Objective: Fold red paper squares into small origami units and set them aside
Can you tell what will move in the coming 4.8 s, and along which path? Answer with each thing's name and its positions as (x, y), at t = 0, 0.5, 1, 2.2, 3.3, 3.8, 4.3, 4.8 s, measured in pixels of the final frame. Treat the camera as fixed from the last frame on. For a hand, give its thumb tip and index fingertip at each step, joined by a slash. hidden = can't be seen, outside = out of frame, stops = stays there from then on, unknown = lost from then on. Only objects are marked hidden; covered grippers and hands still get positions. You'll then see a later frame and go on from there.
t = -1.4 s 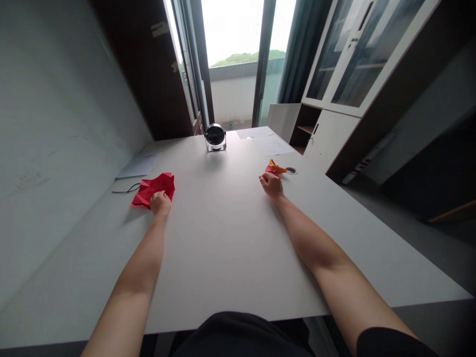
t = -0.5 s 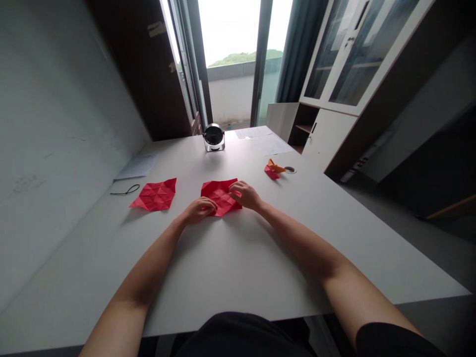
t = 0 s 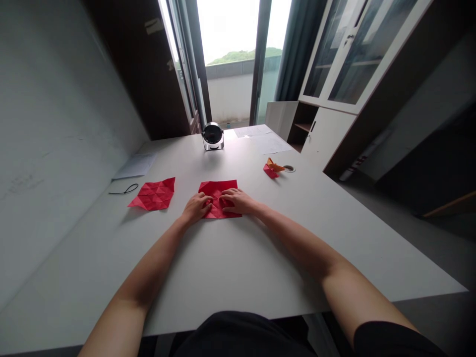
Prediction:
left hand: (212, 205)/(214, 199) (214, 209)/(213, 196) (212, 206)/(210, 191) (204, 198)/(207, 198) (199, 192)/(198, 194) (203, 199)/(203, 193) (209, 205)/(215, 199) (215, 208)/(215, 196)
right hand: (224, 211)/(220, 199) (225, 207)/(222, 194) (225, 207)/(224, 192) (230, 200)/(229, 198) (237, 188)/(230, 186) (235, 192)/(233, 194) (225, 201)/(218, 197) (223, 206)/(217, 198)

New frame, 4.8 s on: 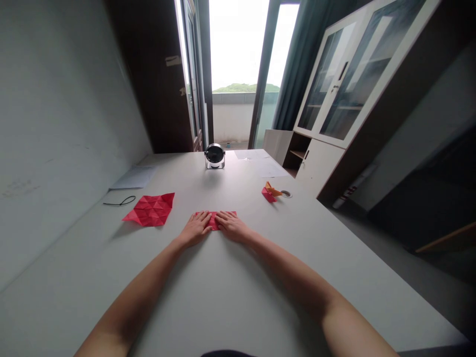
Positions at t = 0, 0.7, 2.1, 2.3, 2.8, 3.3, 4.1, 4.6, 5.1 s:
left hand: (212, 227)/(212, 215) (209, 225)/(211, 214) (205, 224)/(204, 212) (210, 228)/(213, 217) (209, 226)/(210, 215) (204, 222)/(201, 209) (213, 230)/(219, 223) (210, 226)/(214, 226) (211, 226)/(213, 227)
right hand: (219, 226)/(214, 217) (220, 225)/(214, 219) (225, 221)/(223, 213) (224, 222)/(220, 216) (220, 225)/(219, 214) (224, 221)/(225, 211) stops

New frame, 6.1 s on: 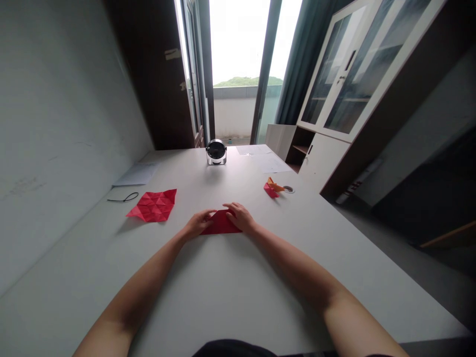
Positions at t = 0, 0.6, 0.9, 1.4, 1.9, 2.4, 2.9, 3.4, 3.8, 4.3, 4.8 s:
creased red paper square: (221, 222) (219, 213) (217, 215) (215, 216) (215, 222) stops
left hand: (212, 223)/(217, 214) (210, 213)/(209, 213) stops
right hand: (228, 213)/(223, 206) (231, 207)/(229, 198) (229, 207)/(224, 206) (224, 214)/(221, 214) (224, 216)/(221, 216) (223, 218)/(222, 218) stops

